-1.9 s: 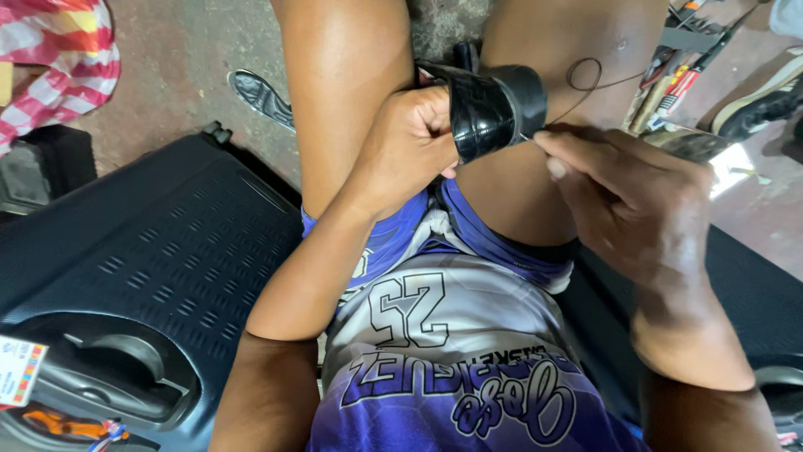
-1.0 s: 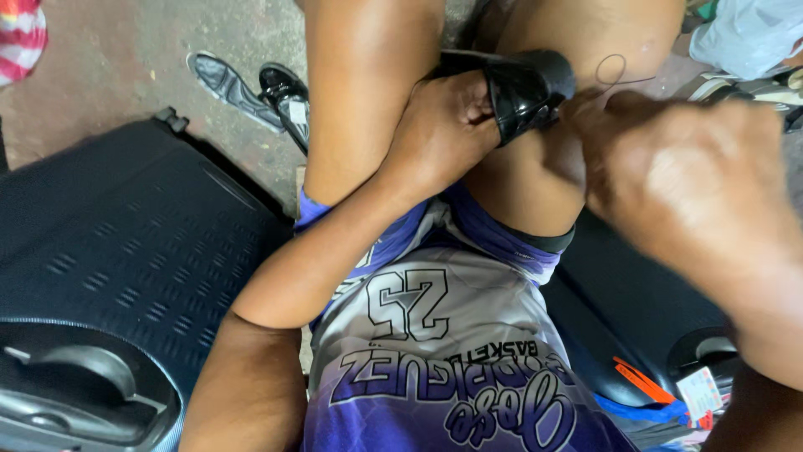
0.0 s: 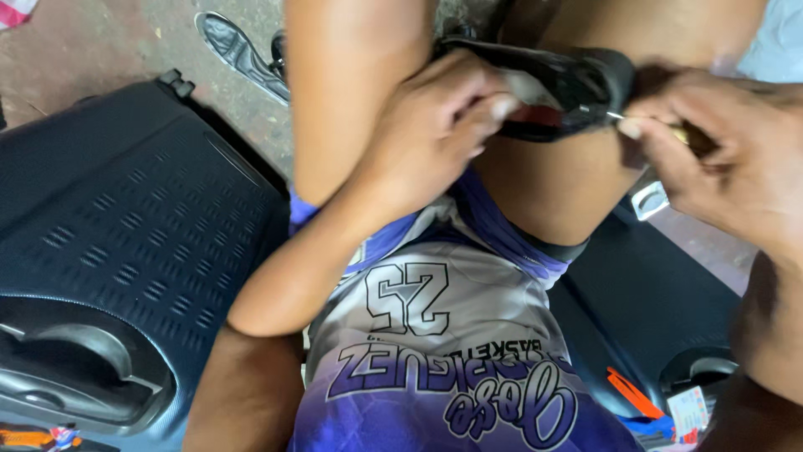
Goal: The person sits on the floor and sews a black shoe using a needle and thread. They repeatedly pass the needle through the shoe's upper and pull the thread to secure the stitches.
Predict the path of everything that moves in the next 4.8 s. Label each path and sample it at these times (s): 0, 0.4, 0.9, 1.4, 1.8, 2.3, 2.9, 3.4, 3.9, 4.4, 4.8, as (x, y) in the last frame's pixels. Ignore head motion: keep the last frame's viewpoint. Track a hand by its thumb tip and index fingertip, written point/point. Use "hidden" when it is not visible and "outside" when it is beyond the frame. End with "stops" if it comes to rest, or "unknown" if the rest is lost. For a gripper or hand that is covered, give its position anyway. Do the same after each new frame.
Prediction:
black patent shoe: (546, 88) (537, 106) (557, 102) (541, 102) (526, 104) (516, 102) (512, 98) (505, 99) (518, 97) stops
yellow-handled sewing awl: (671, 131) (714, 143) (716, 143) (668, 149) (587, 137) (576, 133) (590, 122) (670, 142) (617, 158) (607, 195) (520, 149)
black thread: (639, 72) (639, 72) (639, 72) (639, 72) (639, 72) (639, 72) (621, 65) (606, 77) (593, 90) (533, 163) (490, 181)
left hand: (490, 109)/(495, 105) (354, 96)/(353, 63) (540, 139)/(531, 124) (505, 122)/(516, 130) (499, 124)/(511, 124) (508, 122)/(517, 121) (502, 128)/(511, 125) (455, 157)/(454, 120) (517, 151)/(526, 132) (469, 151)/(500, 74) (516, 186)/(520, 57)
right hand: (634, 127)/(635, 117) (670, 136)/(671, 136) (672, 132)/(671, 135) (628, 133)/(629, 130) (588, 141)/(600, 130) (579, 138)/(593, 128) (567, 138)/(639, 138) (622, 136)/(680, 143) (546, 156)/(610, 143) (550, 198)/(564, 179) (516, 139)/(532, 123)

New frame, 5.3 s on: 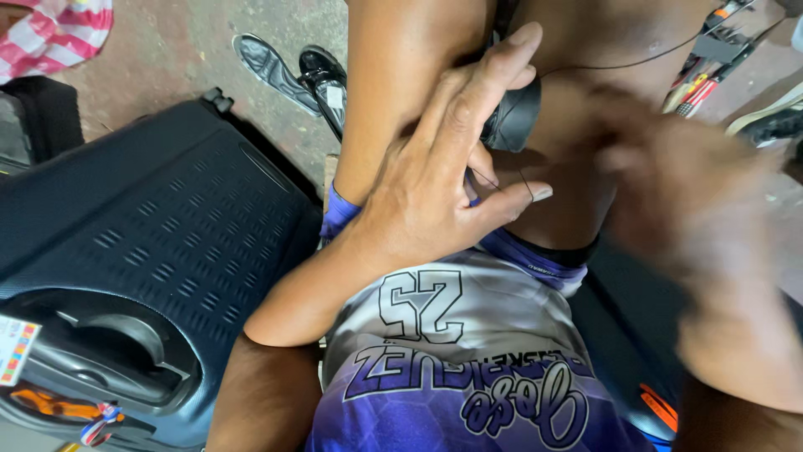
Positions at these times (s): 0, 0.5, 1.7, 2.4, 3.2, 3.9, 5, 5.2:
black patent shoe: (512, 110) (513, 92) (541, 115) (546, 105) (528, 105) (520, 94) (535, 103) (526, 106)
yellow-handled sewing awl: (552, 150) (579, 154) (689, 158) (648, 144) (619, 156) (634, 128) hidden hidden
black thread: (590, 68) (633, 53) (704, 70) (676, 55) (656, 67) (582, 103) (686, 68) (669, 62)
left hand: (533, 192)/(512, 51) (454, 136)/(471, 116) (459, 135)/(397, 151) (528, 114)/(534, 95) (502, 141)/(472, 139) (481, 119)/(452, 134) (514, 141)/(479, 129) (510, 133)/(459, 127)
right hand: (580, 144)/(571, 108) (509, 164)/(557, 71) (593, 154)/(653, 90) (552, 142)/(607, 66) (539, 154)/(586, 82) (559, 162)/(643, 63) (724, 160)/(684, 171) (638, 150)/(624, 170)

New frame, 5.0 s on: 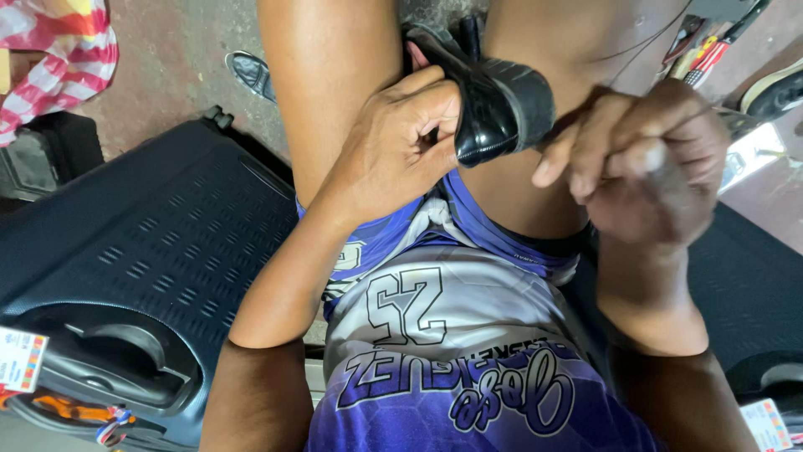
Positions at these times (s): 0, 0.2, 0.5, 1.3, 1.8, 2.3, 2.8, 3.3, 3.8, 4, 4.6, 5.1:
black patent shoe: (487, 100) (479, 104) (473, 108) (464, 107) (473, 115) (484, 113) (483, 120) (482, 108) (488, 100) (488, 103) (483, 113) (476, 117)
yellow-handled sewing awl: hidden hidden (648, 110) (521, 145) (511, 149) (520, 152) (529, 155) (573, 150) (671, 138) (680, 135) (671, 136) (523, 146)
black thread: (621, 53) (606, 48) (605, 51) (558, 101) (558, 101) (558, 101) (558, 101) (558, 101) (530, 187) (564, 176) (534, 182) (540, 170)
left hand: (473, 139)/(436, 131) (469, 131)/(417, 130) (445, 141)/(408, 139) (456, 153)/(467, 115) (467, 156)/(468, 131) (493, 158)/(459, 143) (504, 166)/(472, 107) (495, 154)/(467, 119) (345, 121)/(338, 111) (476, 144)/(470, 125) (421, 155)/(428, 160) (460, 137)/(469, 141)
right hand: (657, 146)/(630, 158) (574, 141)/(573, 162) (596, 118)/(591, 149) (549, 170)/(538, 141) (551, 174)/(520, 146) (567, 179)/(554, 149) (553, 169)/(543, 150) (535, 141)/(557, 138) (613, 136)/(617, 127) (627, 138)/(629, 129) (619, 138)/(620, 132) (553, 146)/(547, 148)

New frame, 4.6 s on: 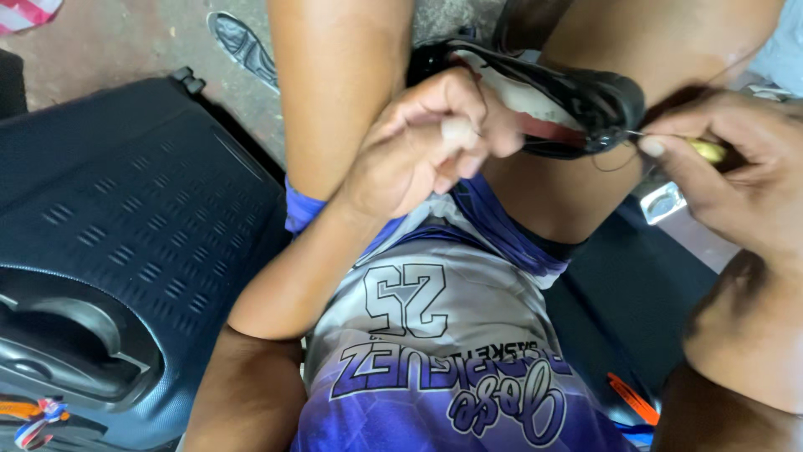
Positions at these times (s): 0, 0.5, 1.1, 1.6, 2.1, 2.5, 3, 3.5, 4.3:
black patent shoe: (540, 98) (525, 104) (515, 96) (514, 100) (513, 104) (511, 95) stops
yellow-handled sewing awl: (700, 148) (588, 133) (569, 122) (562, 124) (674, 127) (610, 152) (546, 146) (604, 196) hidden
black thread: (612, 166) (584, 163) (570, 153) (624, 81) (593, 127) (592, 114) (639, 57) (613, 93) (573, 54)
left hand: (480, 129)/(484, 136) (501, 123)/(508, 128) (504, 127)/(506, 135) (501, 129)/(478, 141) (475, 118)/(498, 102) (482, 154)/(477, 114) (503, 137)/(506, 123) (462, 146)/(495, 77) (516, 174)/(509, 45)
right hand: (650, 145)/(651, 139) (617, 137)/(616, 137) (606, 129)/(605, 135) (591, 146)/(610, 134) (618, 138)/(681, 129) (568, 156)/(625, 146) (521, 171)/(570, 134) (546, 189)/(550, 175) (612, 151)/(615, 127)

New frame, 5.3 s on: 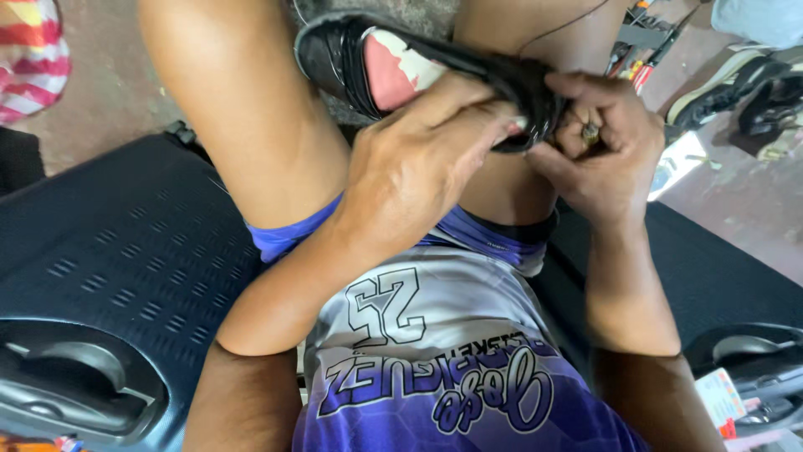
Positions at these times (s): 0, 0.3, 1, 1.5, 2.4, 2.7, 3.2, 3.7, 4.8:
black patent shoe: (439, 73) (464, 82) (459, 87) (470, 92) (472, 96) (466, 98) (471, 93) (467, 95) (477, 63)
yellow-handled sewing awl: (590, 132) (606, 138) (607, 140) (606, 144) (564, 144) (556, 141) (554, 150) (572, 135) (613, 124)
black thread: (558, 28) (575, 34) (576, 37) (315, 127) (532, 40) (520, 40) (551, 49) (526, 37) (606, 125)
left hand: (481, 143)/(508, 113) (489, 121)/(479, 115) (473, 150)/(406, 157) (219, 60)/(190, 107) (457, 128)/(455, 117) (452, 124)/(442, 120) (458, 131)/(464, 110) (460, 128)/(468, 100) (520, 128)/(520, 98)
right hand: (527, 139)/(564, 91) (536, 144)/(571, 98) (537, 147)/(577, 96) (540, 153)/(578, 98) (501, 149)/(529, 96) (488, 152)/(514, 90) (487, 154)/(522, 87) (517, 170)/(557, 55) (531, 170)/(591, 75)

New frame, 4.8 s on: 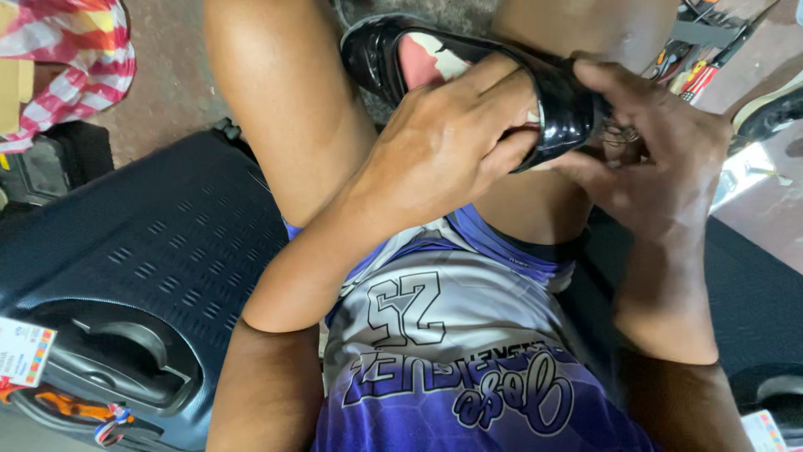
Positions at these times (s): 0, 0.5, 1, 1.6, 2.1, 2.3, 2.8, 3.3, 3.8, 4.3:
black patent shoe: (483, 75) (484, 83) (471, 86) (502, 95) (506, 90) (487, 89) (484, 92) (483, 74) (486, 52) (469, 44)
yellow-handled sewing awl: (627, 133) (636, 132) (616, 138) (630, 147) (606, 153) (595, 156) (681, 109) (644, 135) (575, 127) (565, 112)
black thread: (617, 136) (606, 132) (601, 138) (663, 66) (651, 53) (621, 63) (565, 95) (619, 47) (554, 160) (554, 160)
left hand: (527, 139)/(525, 109) (494, 124)/(484, 105) (433, 100)/(435, 85) (497, 134)/(490, 119) (506, 130)/(487, 125) (498, 128)/(465, 134) (482, 132)/(432, 132) (508, 120)/(482, 125) (515, 123)/(497, 112) (521, 125)/(491, 113)
right hand: (543, 178)/(604, 83) (561, 136)/(602, 73) (543, 146)/(584, 70) (560, 159)/(594, 107) (635, 148)/(623, 152) (551, 126)/(567, 134) (621, 85)/(610, 117) (636, 99)/(617, 106) (594, 143)/(589, 112) (593, 126)/(576, 98)

